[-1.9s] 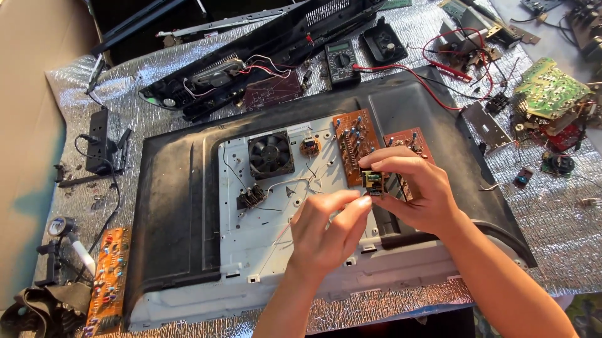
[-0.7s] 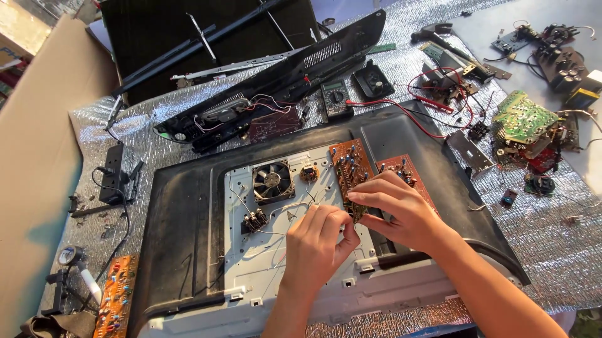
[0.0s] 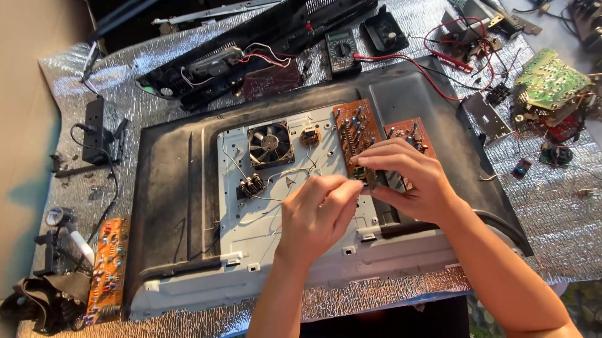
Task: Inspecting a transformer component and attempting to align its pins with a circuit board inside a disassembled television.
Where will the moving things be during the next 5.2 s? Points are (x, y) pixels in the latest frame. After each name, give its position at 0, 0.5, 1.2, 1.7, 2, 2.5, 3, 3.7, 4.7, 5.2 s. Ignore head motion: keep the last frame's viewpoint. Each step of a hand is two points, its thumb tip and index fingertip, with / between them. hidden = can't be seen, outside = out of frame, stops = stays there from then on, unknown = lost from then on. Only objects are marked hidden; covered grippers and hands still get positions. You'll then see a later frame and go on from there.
small circuit board with yellow transformer: (364, 177) (359, 177) (358, 179) (358, 177) (359, 178) (358, 180) (374, 180) (399, 184) (395, 186) (398, 190)
left hand: (353, 186)/(360, 187) (348, 185)/(355, 189) (345, 188)/(351, 188) (347, 191)/(354, 192) (349, 187)/(355, 192) (349, 190)/(355, 194) (356, 201)/(362, 207) (394, 214)/(383, 207) (382, 205)/(381, 211) (389, 221)/(383, 214)
right hand: (358, 188)/(358, 162) (359, 183)/(353, 163) (358, 181)/(352, 165) (359, 188)/(357, 165) (357, 187)/(357, 163) (354, 190)/(357, 164) (357, 193)/(381, 172) (374, 192)/(426, 194) (390, 209)/(424, 199) (390, 209)/(426, 200)

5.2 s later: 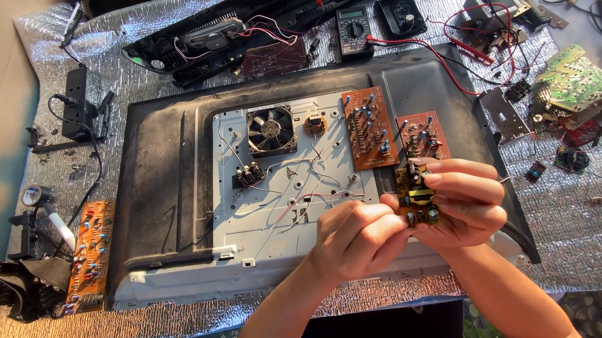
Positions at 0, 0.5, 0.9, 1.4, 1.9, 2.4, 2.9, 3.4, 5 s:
small circuit board with yellow transformer: (418, 194) (411, 193) (398, 190) (408, 185) (395, 189) (404, 182) (386, 184) (393, 185) (381, 163)
left hand: (406, 229)/(399, 220) (404, 225)/(392, 221) (394, 215)/(384, 215) (390, 208)/(388, 211) (383, 206)/(379, 214) (386, 206)/(392, 203) (372, 198)/(375, 209) (391, 212)/(381, 197) (363, 177)/(377, 158)
right hand: (406, 215)/(447, 207) (387, 198)/(440, 206) (380, 191)/(415, 202) (383, 185)/(419, 193) (382, 186)/(410, 196) (392, 177)/(421, 188) (377, 181)/(395, 185) (377, 204)/(398, 169) (403, 160)/(397, 161)

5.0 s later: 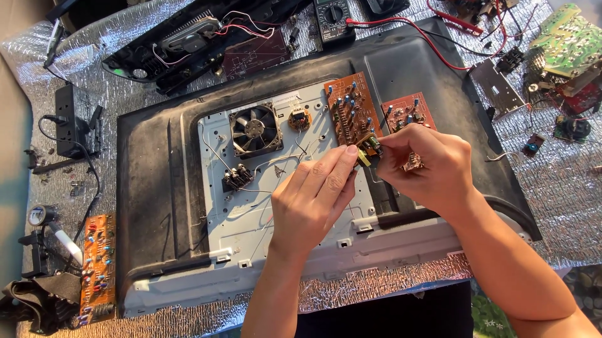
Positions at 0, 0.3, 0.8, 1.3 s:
small circuit board with yellow transformer: (367, 150) (360, 149) (394, 133) (430, 140)
left hand: (349, 166)/(360, 146) (348, 167)/(354, 143) (337, 160)/(365, 154) (383, 163)/(405, 159)
right hand: (392, 144)/(385, 146) (394, 145)/(383, 142) (409, 123)/(399, 114) (450, 139)/(443, 140)

